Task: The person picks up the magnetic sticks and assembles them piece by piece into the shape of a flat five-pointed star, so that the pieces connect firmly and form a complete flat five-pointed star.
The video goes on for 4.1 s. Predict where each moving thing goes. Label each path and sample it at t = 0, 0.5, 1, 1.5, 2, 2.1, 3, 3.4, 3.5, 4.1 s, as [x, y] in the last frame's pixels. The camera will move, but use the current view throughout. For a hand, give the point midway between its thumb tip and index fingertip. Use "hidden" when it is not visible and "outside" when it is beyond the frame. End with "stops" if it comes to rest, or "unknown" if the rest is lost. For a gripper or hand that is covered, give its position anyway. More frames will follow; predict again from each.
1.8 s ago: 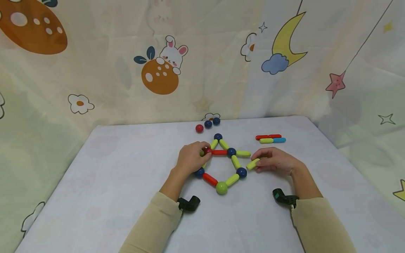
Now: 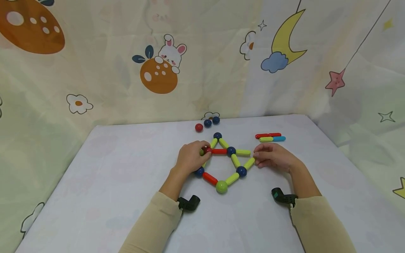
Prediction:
dark blue magnetic ball: [216, 120] [216, 120] [216, 120] [216, 120] [216, 120] [216, 120] [217, 123] [220, 117] [220, 115] [227, 114]
right hand: [256, 154] [252, 136] [237, 117] [225, 114] [223, 117] [221, 116] [219, 121] [222, 115] [223, 113] [231, 111]

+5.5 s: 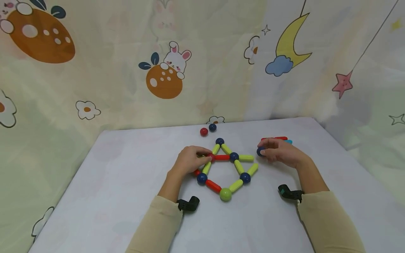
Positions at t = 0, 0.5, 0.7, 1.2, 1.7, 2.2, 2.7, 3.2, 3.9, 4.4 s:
lime green magnetic stick: [252, 169] [252, 169] [252, 169] [252, 169] [252, 169] [252, 169] [252, 163] [249, 158] [246, 151] [240, 148]
dark blue magnetic ball: [261, 151] [260, 155] [259, 156] [258, 157] [258, 160] [258, 161] [255, 154] [251, 149] [244, 142] [236, 140]
right hand: [262, 151] [261, 156] [260, 157] [260, 158] [260, 160] [261, 160] [258, 155] [256, 149] [251, 151] [248, 153]

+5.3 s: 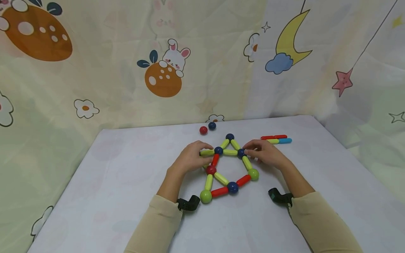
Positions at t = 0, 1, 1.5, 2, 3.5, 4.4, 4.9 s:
magnetic stick-and-ball star frame: [228, 166] [220, 170] stops
lime green magnetic stick: [235, 145] [223, 146] [221, 147] stops
dark blue magnetic ball: [230, 137] [216, 139] [214, 139] stops
lime green magnetic stick: [273, 141] [273, 141] [273, 141] [271, 141] [266, 139] [242, 151] [238, 153]
left hand: [214, 155] [200, 159] [193, 160] [188, 162] [204, 156] stops
right hand: [246, 152] [233, 153] [244, 151] [270, 142] [268, 140] [240, 152] [236, 154]

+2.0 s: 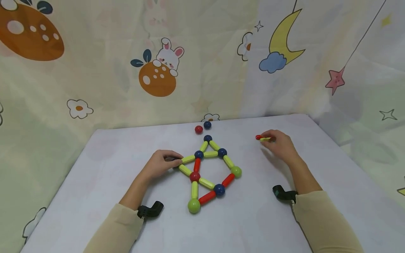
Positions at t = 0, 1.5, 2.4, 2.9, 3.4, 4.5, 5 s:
lime green magnetic stick: [265, 140] [261, 138] [237, 149] [233, 152] stops
left hand: [183, 161] [198, 155] stops
right hand: [264, 141] [262, 139] [235, 151] [231, 153] [238, 147] [281, 145] [276, 141]

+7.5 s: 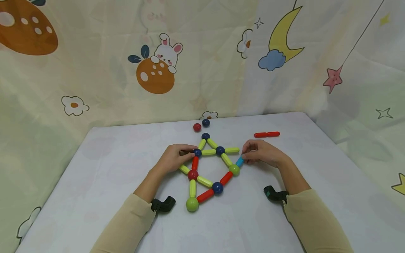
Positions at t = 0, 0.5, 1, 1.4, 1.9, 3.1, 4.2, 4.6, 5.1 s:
dark blue magnetic ball: [206, 123] [206, 123] [206, 123] [206, 123] [206, 123] [206, 123] [209, 114] [217, 114] [235, 123]
right hand: [244, 155] [243, 136] [224, 123] [215, 115] [210, 114] [206, 122] [211, 111] [220, 112] [238, 121]

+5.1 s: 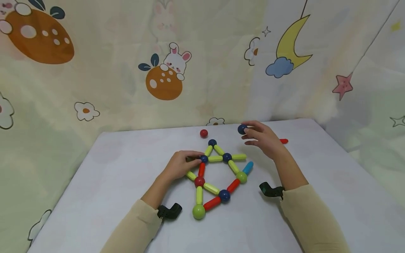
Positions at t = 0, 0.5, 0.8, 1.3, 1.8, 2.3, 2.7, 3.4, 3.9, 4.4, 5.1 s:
lime green magnetic stick: [220, 150] [220, 150] [220, 150] [220, 150] [220, 150] [220, 150] [220, 150] [219, 149] [220, 149] [214, 148] [209, 149]
dark blue magnetic ball: [212, 143] [212, 143] [212, 143] [212, 143] [212, 143] [212, 143] [212, 143] [213, 142] [212, 142] [206, 143] [200, 144]
lime green magnetic stick: [239, 157] [239, 157] [239, 157] [239, 157] [239, 157] [239, 157] [239, 157] [240, 157] [239, 157] [234, 154] [230, 151]
light blue magnetic stick: [248, 168] [248, 168] [248, 168] [248, 168] [248, 168] [248, 168] [248, 168] [247, 167] [247, 167] [243, 161] [239, 156]
dark blue magnetic ball: [242, 129] [253, 136] [258, 143] [253, 153] [251, 155] [251, 157] [251, 157] [251, 158] [251, 158] [245, 152] [240, 147]
right hand: [245, 127] [256, 134] [261, 142] [255, 153] [253, 155] [253, 157] [254, 158] [253, 161] [253, 159] [253, 154] [243, 166]

